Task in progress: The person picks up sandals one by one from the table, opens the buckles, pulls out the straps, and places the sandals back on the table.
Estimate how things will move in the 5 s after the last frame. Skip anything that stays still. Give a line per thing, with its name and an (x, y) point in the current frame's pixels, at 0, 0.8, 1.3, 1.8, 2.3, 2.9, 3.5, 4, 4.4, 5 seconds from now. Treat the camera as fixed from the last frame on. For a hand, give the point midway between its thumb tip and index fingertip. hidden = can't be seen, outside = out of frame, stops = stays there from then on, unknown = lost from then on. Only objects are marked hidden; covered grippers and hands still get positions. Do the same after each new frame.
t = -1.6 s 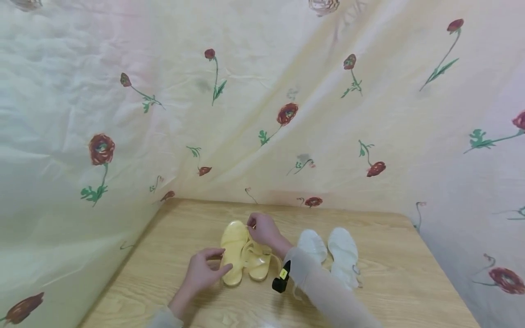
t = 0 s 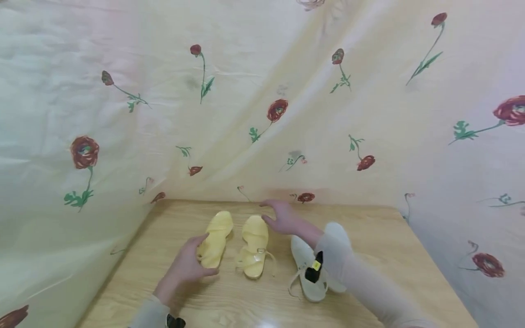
yellow sandal: (255, 247) (255, 247) (257, 247) (256, 253) (255, 259) stops
left hand: (222, 251) (256, 243) (270, 253) (269, 260) (269, 266) stops
right hand: (269, 211) (286, 244) (278, 256) (276, 259) (275, 267) (272, 266) (268, 265) (271, 266) stops

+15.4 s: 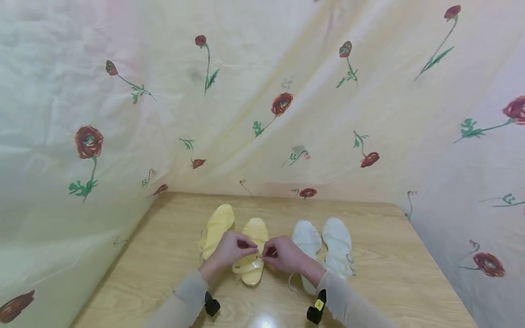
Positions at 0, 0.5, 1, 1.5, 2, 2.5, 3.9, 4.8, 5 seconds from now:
right hand: (271, 260) (276, 247) (276, 234) (285, 236) (286, 253) (264, 256) (270, 256) stops

